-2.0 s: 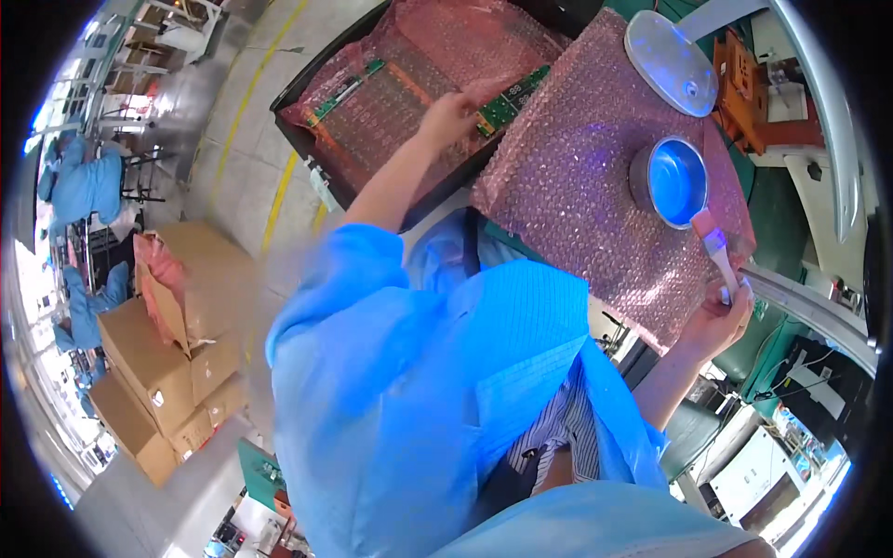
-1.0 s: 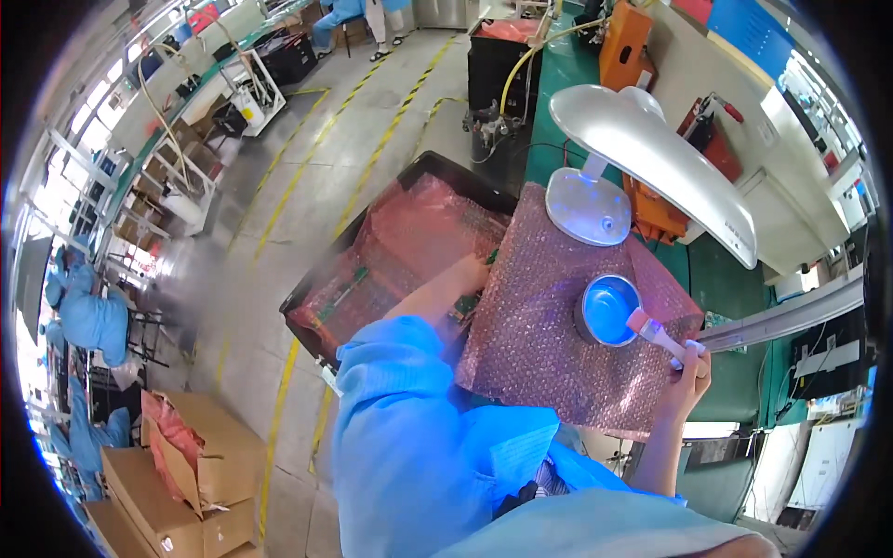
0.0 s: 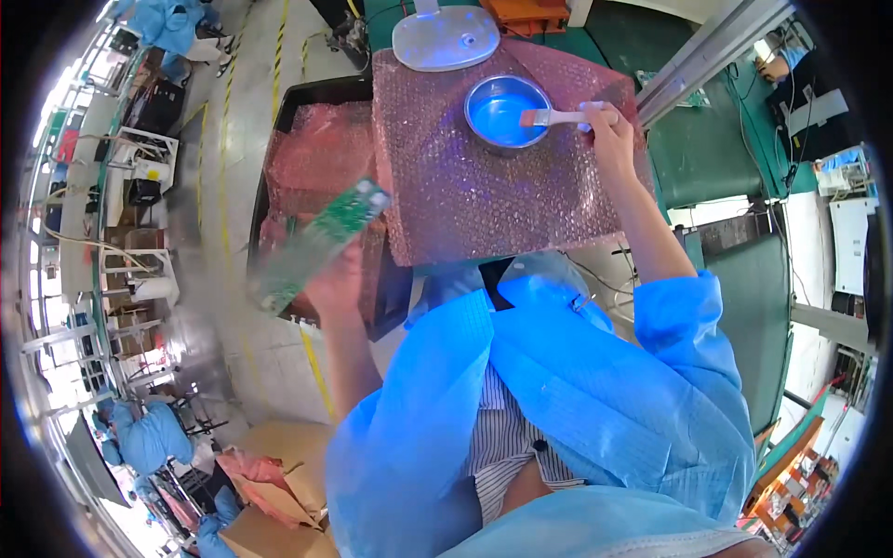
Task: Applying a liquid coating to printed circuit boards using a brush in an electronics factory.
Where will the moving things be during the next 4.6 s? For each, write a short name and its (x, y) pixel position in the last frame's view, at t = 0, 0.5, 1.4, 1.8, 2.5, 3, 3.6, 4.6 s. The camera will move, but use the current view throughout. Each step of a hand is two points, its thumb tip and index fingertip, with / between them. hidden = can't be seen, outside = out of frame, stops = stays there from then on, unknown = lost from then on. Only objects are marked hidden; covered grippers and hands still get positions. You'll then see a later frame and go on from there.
wooden-handled flat brush: (565, 117) (560, 114) (482, 161) (478, 175) (523, 156) (509, 150) (524, 143) (555, 110)
long green circuit board: (322, 243) (409, 213) (475, 177) (473, 178) (483, 182) (481, 179) (471, 181) (445, 183)
left hand: (294, 250)/(315, 219) (378, 209)/(411, 195) (460, 164)/(489, 159) (475, 172)/(497, 161) (469, 171)/(494, 160) (463, 172)/(494, 156) (459, 169)/(488, 164) (427, 172)/(455, 172)
right hand: (589, 106)/(581, 111) (577, 98)/(571, 106) (513, 169)/(502, 151) (504, 180)/(499, 166) (547, 145)/(537, 141) (544, 139)/(531, 137) (546, 137)/(536, 132) (570, 99)/(565, 101)

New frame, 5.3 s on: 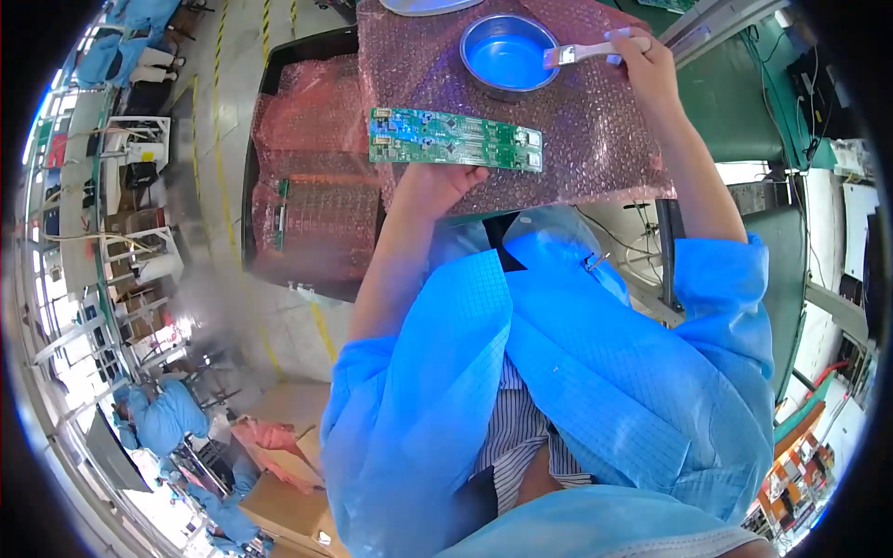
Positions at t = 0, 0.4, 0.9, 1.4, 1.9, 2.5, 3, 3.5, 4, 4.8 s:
wooden-handled flat brush: (593, 50) (606, 45) (597, 91) (508, 84) (480, 125) (489, 140) (538, 97) (495, 97) (530, 64) (478, 79)
long green circuit board: (456, 139) (467, 124) (469, 121) (482, 114) (475, 115) (472, 116) (466, 116) (463, 116) (447, 117) (418, 96)
left hand: (433, 128)/(467, 126) (446, 115)/(477, 115) (443, 114)/(478, 114) (457, 99)/(500, 97) (453, 108)/(495, 103) (456, 111)/(490, 110) (448, 111)/(479, 100) (432, 112)/(468, 96) (426, 111)/(456, 94) (398, 91)/(435, 72)
right hand: (614, 34)/(605, 35) (633, 38)/(623, 33) (621, 115)/(607, 98) (562, 89)/(539, 67) (520, 139)/(514, 122) (531, 153)/(519, 135) (558, 85)/(540, 80) (539, 76)/(518, 73) (542, 55)/(525, 48) (525, 56)/(502, 56)

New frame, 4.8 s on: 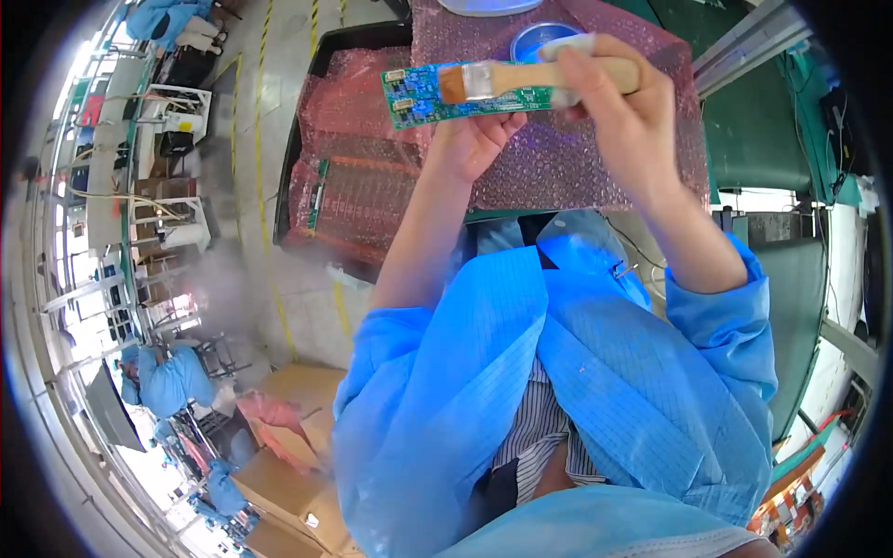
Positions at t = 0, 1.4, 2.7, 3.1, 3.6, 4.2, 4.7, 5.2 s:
wooden-handled flat brush: (534, 75) (486, 32) (487, 51) (461, 76) (504, 58) (505, 57) (491, 71) (459, 87)
long green circuit board: (472, 89) (433, 78) (415, 105) (406, 102) (384, 99) (382, 110) (384, 114) (400, 125)
left hand: (453, 81)/(489, 68) (415, 71)/(440, 53) (394, 89)/(421, 71) (390, 93)/(412, 75) (378, 96)/(395, 72) (380, 100)/(398, 72) (403, 96)/(400, 78) (374, 117)/(405, 96)
right hand: (579, 59)/(557, 57) (520, 9)/(500, 17) (522, 35)/(505, 36) (502, 57)/(483, 53) (515, 40)/(505, 44) (525, 42)/(512, 49) (518, 48)/(502, 57) (499, 69)/(481, 59)

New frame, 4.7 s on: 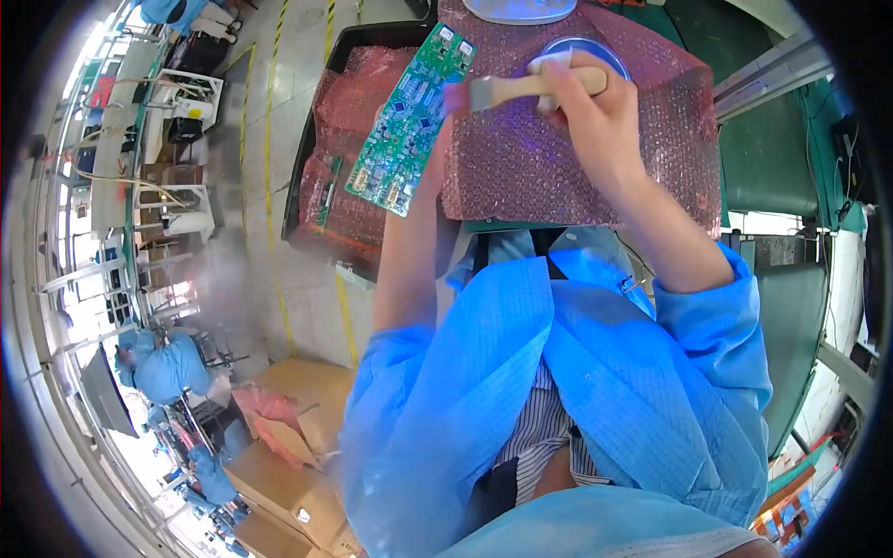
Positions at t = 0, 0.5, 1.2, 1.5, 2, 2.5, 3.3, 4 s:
wooden-handled flat brush: (526, 86) (498, 102) (490, 89) (466, 76) (486, 112) (532, 111) (549, 85) (549, 72)
long green circuit board: (409, 119) (426, 130) (422, 126) stops
left hand: (430, 102)/(427, 83) (400, 121)/(432, 102) (396, 121)/(434, 108) (401, 113)/(437, 103) (406, 112)/(442, 102) (392, 115)/(432, 105) (400, 111)/(433, 95) (403, 110)/(432, 86)
right hand: (555, 67)/(537, 73) (540, 88)/(521, 76) (539, 99)/(519, 80) (507, 77)/(488, 62) (508, 89)/(490, 82) (550, 103)/(540, 96) (586, 72)/(566, 66) (574, 56)/(559, 57)

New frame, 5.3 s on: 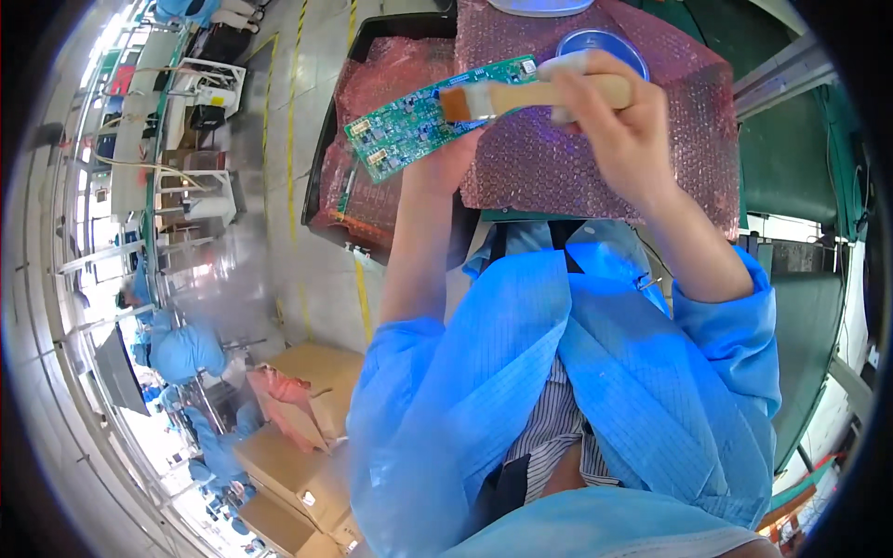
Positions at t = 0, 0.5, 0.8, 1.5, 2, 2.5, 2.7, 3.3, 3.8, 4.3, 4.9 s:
wooden-handled flat brush: (530, 95) (560, 73) (555, 92) (652, 81) (673, 83) (650, 78) (614, 87) (601, 118) (600, 85) (594, 94) (668, 137)
long green circuit board: (438, 113) (439, 119) (427, 122) (458, 120) (457, 121) (486, 118) (488, 119) (479, 120) (474, 122) (470, 122) (474, 112)
left hand: (441, 106)/(462, 88) (451, 111)/(456, 91) (443, 117)/(449, 98) (435, 120)/(462, 104) (431, 119)/(457, 102) (461, 110)/(490, 93) (462, 112)/(489, 94) (455, 114)/(482, 94) (451, 118)/(476, 94) (445, 117)/(471, 93) (451, 102)/(479, 84)
right hand: (578, 77)/(562, 69) (575, 62)/(565, 59) (577, 82)/(563, 80) (669, 72)/(663, 74) (688, 75)/(683, 72) (679, 82)/(671, 69) (635, 93)/(630, 82) (613, 123)/(613, 111) (619, 100)/(615, 86) (620, 105)/(611, 93) (697, 145)/(687, 132)

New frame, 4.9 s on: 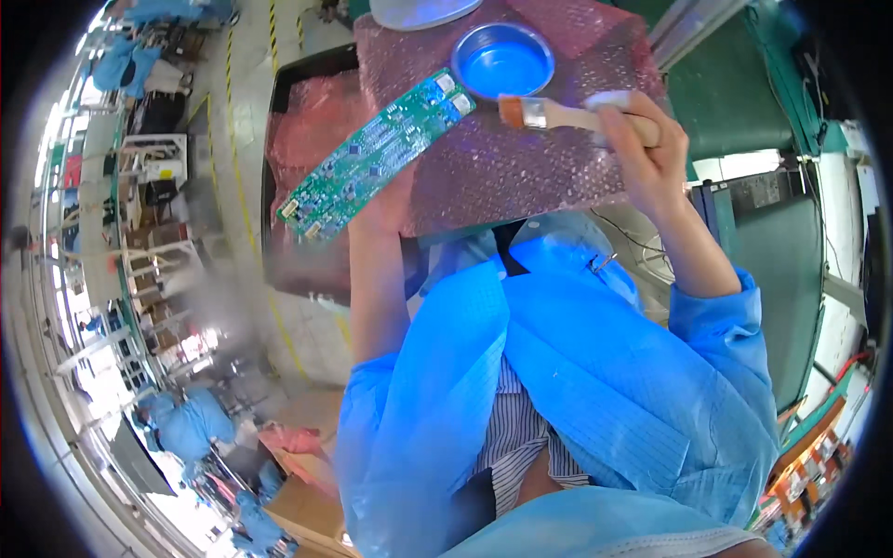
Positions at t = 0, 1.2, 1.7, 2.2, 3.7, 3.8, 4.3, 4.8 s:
wooden-handled flat brush: (575, 119) (789, 233) (716, 126) (673, 92) (595, 74) (577, 68) (556, 62) (583, 57)
long green circuit board: (375, 152) (702, 99) (696, 78) stops
long green circuit board: (295, 237) (295, 237) (295, 237) (302, 225) (354, 232) (354, 233) (353, 236) (325, 237)
left hand: (354, 147)/(377, 120) (682, 105)/(687, 109) (352, 207)/(349, 194) (308, 234)/(298, 232) (360, 242)/(360, 224) (358, 243)/(359, 225) (351, 243)/(356, 224) (322, 236)/(314, 225)
right hand: (608, 118)/(595, 107) (800, 258)/(796, 247) (753, 153)/(746, 141) (706, 106)/(704, 96) (633, 67)/(621, 66) (610, 55)/(600, 55) (568, 43)/(562, 47) (603, 43)/(597, 45)

